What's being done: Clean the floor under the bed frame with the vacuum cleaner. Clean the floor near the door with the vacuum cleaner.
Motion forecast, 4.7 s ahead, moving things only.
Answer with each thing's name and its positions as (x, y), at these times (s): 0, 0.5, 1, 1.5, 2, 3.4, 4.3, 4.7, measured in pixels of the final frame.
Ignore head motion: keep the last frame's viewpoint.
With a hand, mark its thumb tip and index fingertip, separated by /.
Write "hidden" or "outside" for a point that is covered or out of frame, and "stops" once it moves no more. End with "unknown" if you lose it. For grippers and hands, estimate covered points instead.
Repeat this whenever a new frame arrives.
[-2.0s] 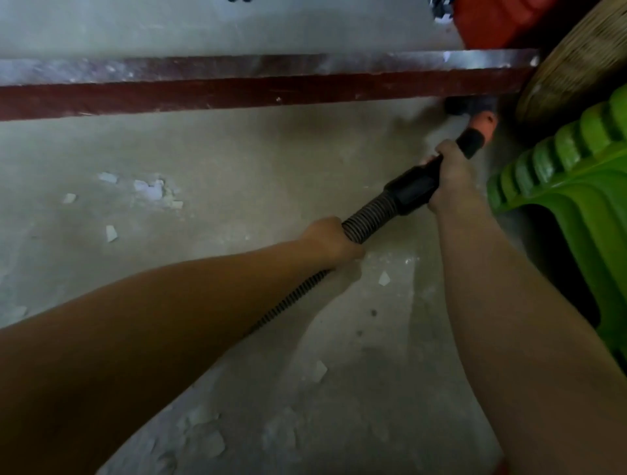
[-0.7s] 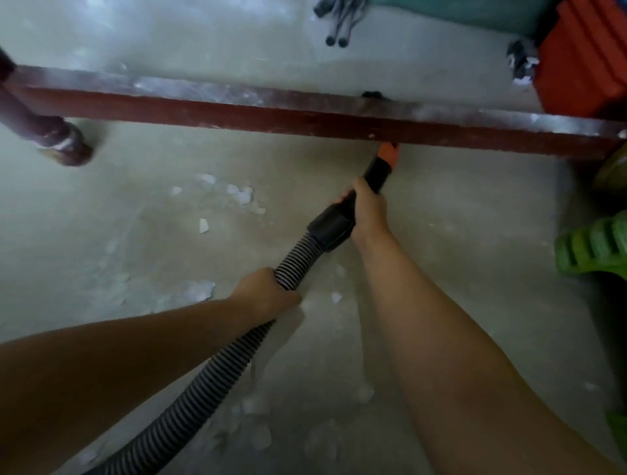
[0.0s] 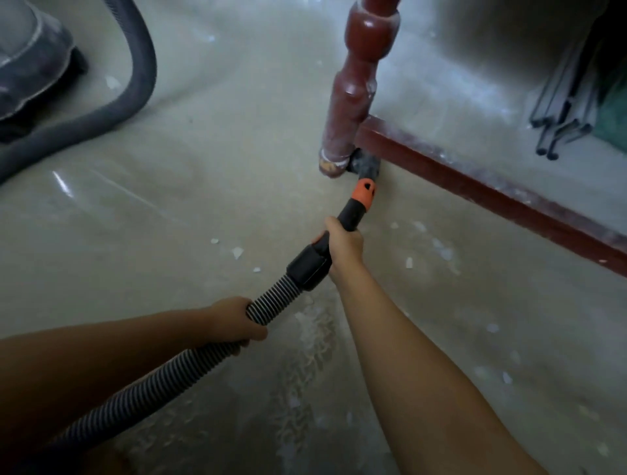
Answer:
black and orange vacuum wand with ribbed hose: (310, 265) (212, 255) (186, 110) hidden hidden outside outside outside
left hand: (265, 331)/(259, 323) (131, 331)/(133, 323) (199, 221)/(191, 208) unknown
right hand: (327, 224)/(329, 228) (242, 214)/(254, 220) (164, 20)/(176, 10) unknown

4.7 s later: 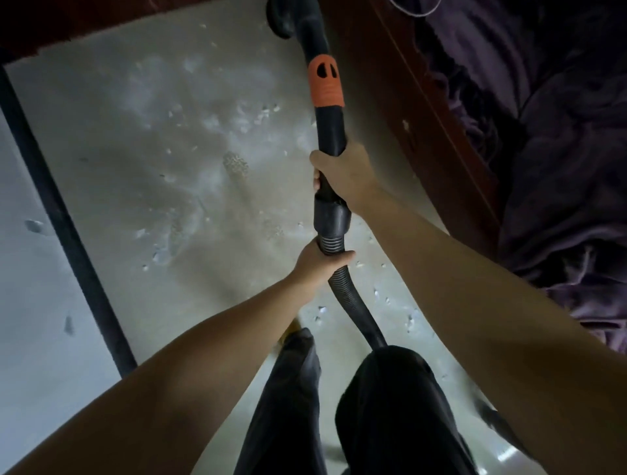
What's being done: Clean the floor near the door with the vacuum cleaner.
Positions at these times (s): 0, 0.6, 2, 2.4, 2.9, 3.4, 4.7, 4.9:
black and orange vacuum wand with ribbed hose: (332, 211) (364, 296) (423, 349) (431, 360) (409, 317) (406, 304) (419, 295) (447, 311)
left hand: (355, 254)/(342, 252) (365, 335)/(360, 333) (396, 354)/(396, 352) (407, 358)/(406, 353) (390, 332)/(387, 329) (387, 320)/(386, 316) (405, 312)/(401, 311) (423, 318)/(421, 315)
right hand: (315, 162)/(321, 154) (363, 264)/(369, 259) (440, 343)/(442, 347) (449, 361)/(451, 362) (424, 304)/(428, 307) (420, 290)/(423, 293) (432, 279)/(435, 281) (464, 305)/(464, 308)

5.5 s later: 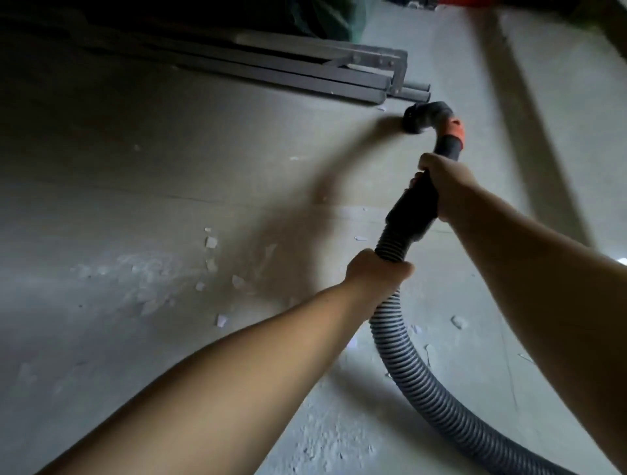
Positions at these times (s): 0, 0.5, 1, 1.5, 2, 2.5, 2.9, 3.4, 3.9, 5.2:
black and orange vacuum wand with ribbed hose: (413, 210) (376, 205) (320, 302) (270, 410) (383, 442) (398, 412) outside outside outside outside
left hand: (412, 269)/(395, 273) (368, 263)/(358, 264) (348, 383)/(339, 394) outside outside outside outside outside outside outside
right hand: (414, 169)/(421, 170) (376, 163)/(382, 165) (294, 244)/(302, 243) (235, 335)/(244, 326) (392, 358)/(406, 356) (414, 333)/(431, 341) (389, 426)/(399, 410) (504, 473)/(524, 466) outside outside

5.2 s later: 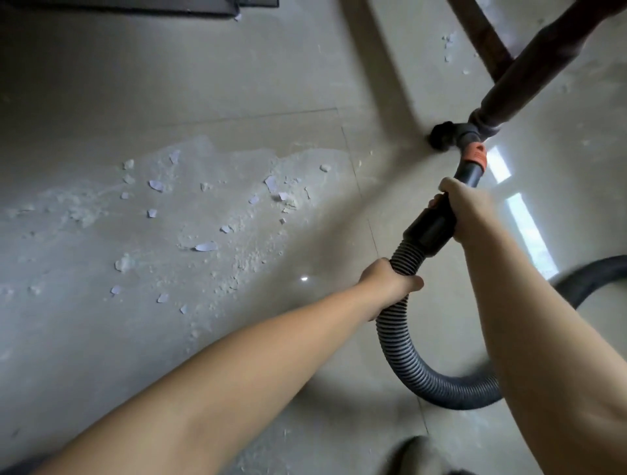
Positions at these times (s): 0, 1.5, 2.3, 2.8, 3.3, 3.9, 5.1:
black and orange vacuum wand with ribbed hose: (432, 227) (205, 324) (188, 304) (136, 387) (112, 319) (86, 305) (313, 332)
left hand: (418, 282)/(404, 279) (255, 361)/(254, 373) (231, 351)/(232, 359) (192, 428)/(189, 441) (162, 369)/(159, 375) (134, 359)/(128, 364) (335, 410)/(331, 411)
right hand: (436, 190)/(442, 190) (157, 285)/(162, 275) (154, 257)/(159, 249) (83, 340)/(92, 327) (75, 274)/(82, 265) (55, 259)/(57, 254) (299, 274)/(306, 268)

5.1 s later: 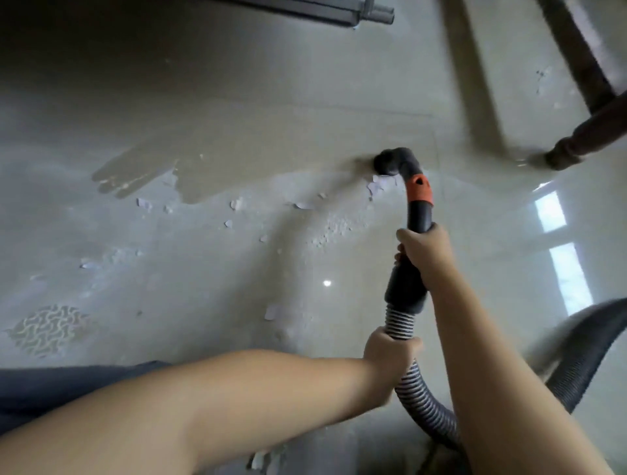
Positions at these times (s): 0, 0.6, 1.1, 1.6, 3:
black and orange vacuum wand with ribbed hose: (408, 284) (360, 304) (489, 301) (297, 249) outside
right hand: (400, 237)/(407, 233) (328, 259)/(332, 247) (492, 256)/(504, 255) (276, 206)/(282, 200) outside

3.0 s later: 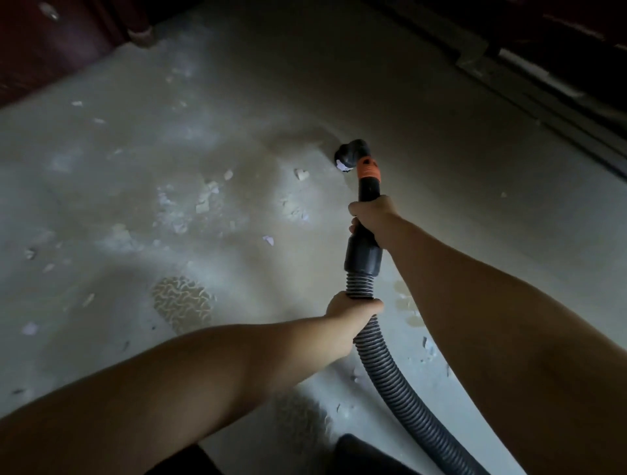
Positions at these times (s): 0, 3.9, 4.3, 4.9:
black and orange vacuum wand with ribbed hose: (363, 252) (261, 186) (266, 147) (238, 127)
right hand: (350, 214)/(359, 209) (247, 146)/(256, 145) (247, 115)/(254, 105) (227, 94)/(239, 87)

